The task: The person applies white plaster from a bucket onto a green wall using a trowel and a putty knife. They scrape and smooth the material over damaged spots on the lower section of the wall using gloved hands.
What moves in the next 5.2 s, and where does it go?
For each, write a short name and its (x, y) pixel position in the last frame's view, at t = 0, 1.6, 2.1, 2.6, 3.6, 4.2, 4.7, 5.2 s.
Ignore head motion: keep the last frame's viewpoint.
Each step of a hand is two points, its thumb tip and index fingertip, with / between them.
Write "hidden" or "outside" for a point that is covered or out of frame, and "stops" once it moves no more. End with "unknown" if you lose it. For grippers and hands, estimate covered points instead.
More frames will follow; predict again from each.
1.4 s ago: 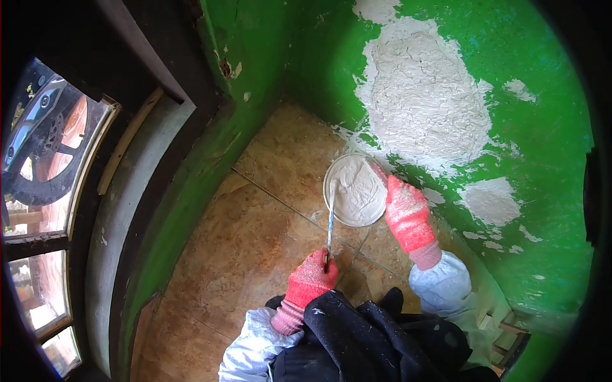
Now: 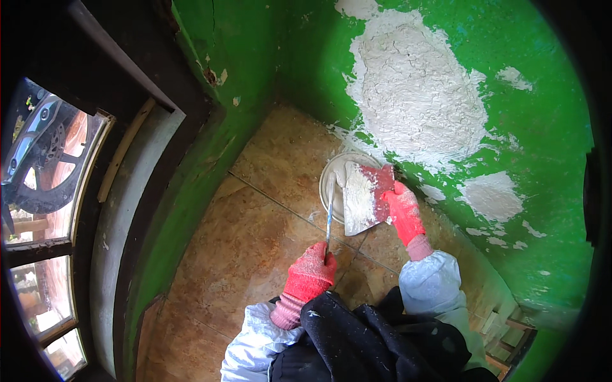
wide red plastering scraper: (366, 196) (382, 209) (464, 161) (468, 125) (470, 134) (445, 146) (463, 132) (466, 127)
narrow blue-handled putty knife: (330, 212) (339, 213) (349, 213) stops
left hand: (332, 255)/(324, 247) (338, 268)/(329, 258) (345, 255)/(340, 248) (345, 250)/(339, 243) stops
right hand: (387, 195)/(383, 187) (397, 226)/(396, 207) (466, 190)/(465, 182) (476, 162)/(471, 165) (473, 171)/(474, 174) (456, 180)/(453, 183) (472, 170)/(467, 170) (478, 155)/(483, 159)

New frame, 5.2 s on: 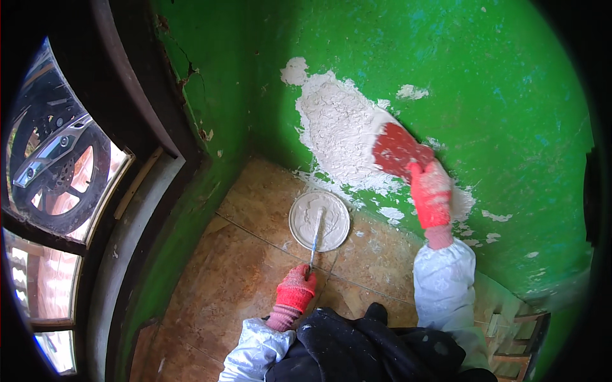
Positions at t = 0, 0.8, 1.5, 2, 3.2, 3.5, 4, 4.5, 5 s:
wide red plastering scraper: (397, 147) (408, 142) (410, 152) (420, 161) (411, 169) (415, 170) (367, 223) (356, 236) (355, 228)
narrow blue-handled putty knife: (316, 240) (316, 238) (314, 239) (315, 238) (313, 241) (313, 241) (315, 238) (313, 241) (295, 238)
left hand: (314, 274)/(307, 270) (315, 274)/(309, 270) (312, 275)/(307, 270) (311, 275)/(304, 269) (346, 278)/(347, 275) (347, 277)/(346, 274) (321, 269)/(306, 259) (314, 278)/(307, 270) (303, 272)/(290, 260)
right hand: (412, 166)/(418, 169) (423, 162)/(433, 166) (425, 175)/(428, 173) (431, 185)/(431, 182) (422, 194)/(421, 188) (422, 193)/(421, 187) (395, 234)/(388, 219) (375, 246)/(368, 234) (371, 223)/(374, 203)

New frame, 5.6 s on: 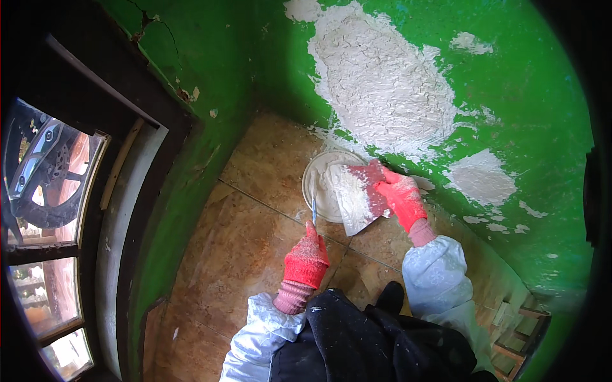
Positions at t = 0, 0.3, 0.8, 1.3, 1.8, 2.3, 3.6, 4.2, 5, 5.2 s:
wide red plastering scraper: (360, 194) (352, 192) (347, 197) (341, 196) (339, 198) (334, 200) (419, 12) (443, 39) (405, 34) (381, 20)
narrow blue-handled putty knife: (314, 202) (316, 202) (318, 204) (310, 203) (314, 202) (328, 204) (330, 205) (326, 204) (322, 207) (327, 205)
left hand: (322, 240)/(308, 224) (324, 238)/(310, 223) (325, 243)/(313, 227) (319, 243)/(306, 226) (321, 238)/(308, 222) (331, 250)/(319, 230) (333, 240)/(324, 229) (329, 241)/(318, 228) (322, 240)/(308, 226) (329, 240)/(314, 231)
right hand: (380, 185)/(380, 169) (373, 181)/(375, 166) (374, 194)/(369, 173) (373, 197)/(360, 185) (365, 208)/(349, 195) (366, 211)/(353, 197) (447, 66)/(440, 75) (462, 80)/(455, 86) (426, 70)/(430, 90) (411, 60)/(417, 78)

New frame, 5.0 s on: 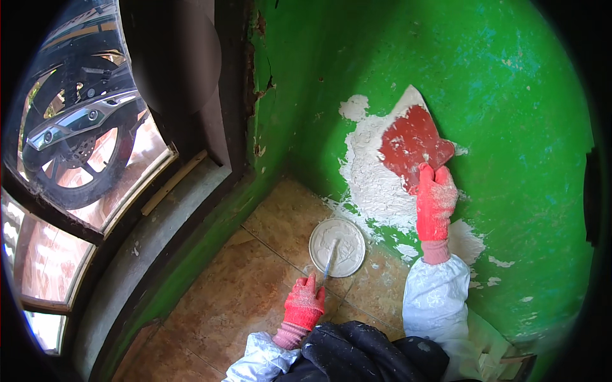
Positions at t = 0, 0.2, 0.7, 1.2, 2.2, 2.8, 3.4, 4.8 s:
wide red plastering scraper: (412, 138) (399, 127) (364, 258) (375, 252) (353, 232) (331, 247) (373, 254) (341, 268)
narrow blue-handled putty knife: (329, 262) (332, 262) (324, 270) (316, 271) (320, 267) (316, 272) stops
left hand: (325, 290)/(313, 277) (330, 291)/(316, 283) (324, 303)/(319, 299) (320, 304)/(313, 297) (323, 302)/(316, 290) (318, 307)/(313, 299) (319, 301)/(313, 291) (320, 301)/(311, 288)
right hand: (422, 165)/(422, 178) (413, 158)/(415, 170) (392, 257)/(386, 253) (390, 248)/(394, 224) (359, 240)/(360, 235) (344, 251)/(339, 243) (383, 237)/(386, 233) (361, 259)/(361, 246)

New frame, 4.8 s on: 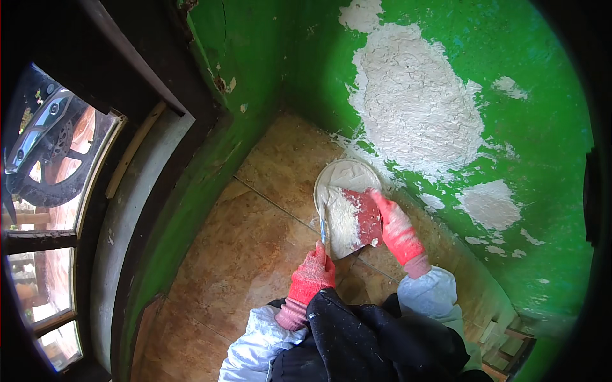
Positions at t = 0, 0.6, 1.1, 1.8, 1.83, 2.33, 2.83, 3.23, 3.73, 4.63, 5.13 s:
wide red plastering scraper: (352, 220) (352, 221) (384, 193) (432, 108) (425, 103) (418, 107) (416, 99) (409, 94) (412, 111) (418, 99) (414, 106)
narrow blue-handled putty knife: (322, 223) (329, 220) (347, 217) (338, 219) (337, 219) (334, 217) stops
left hand: (328, 260)/(318, 244) (335, 263)/(326, 246) (347, 276)/(342, 250) (340, 256)/(335, 246) (340, 255)/(335, 244) (337, 253)/(332, 244) (337, 253)/(332, 244) (339, 254)/(333, 244) (337, 255)/(331, 242) stops
right hand: (376, 210)/(376, 194) (370, 222)/(361, 207) (401, 210)/(407, 189) (438, 151)/(437, 147) (438, 147)/(440, 141) (428, 147)/(426, 136) (424, 141)/(423, 132) (422, 145)/(423, 127) (421, 154)/(426, 140) (428, 147)/(430, 134) (429, 149)/(429, 138)

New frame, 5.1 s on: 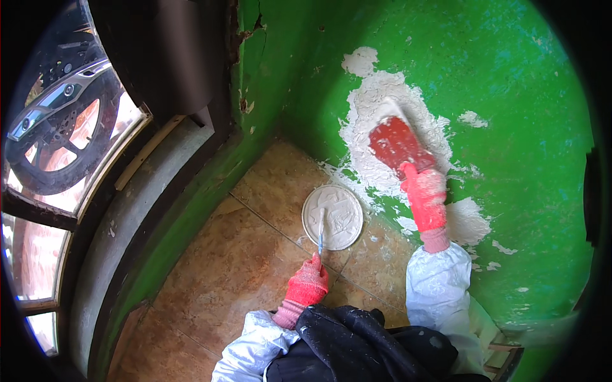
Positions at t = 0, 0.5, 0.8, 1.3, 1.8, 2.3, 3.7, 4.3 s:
wide red plastering scraper: (396, 139) (394, 129) (395, 134) (389, 145) (390, 135) (389, 141) (401, 173) (420, 174)
right hand: (407, 176)/(407, 167) (406, 167)/(404, 157) (404, 173)/(402, 163) (407, 177)/(416, 182) (409, 164)/(414, 164) (400, 169)/(405, 170) (408, 198)/(411, 195) (427, 196)/(433, 194)

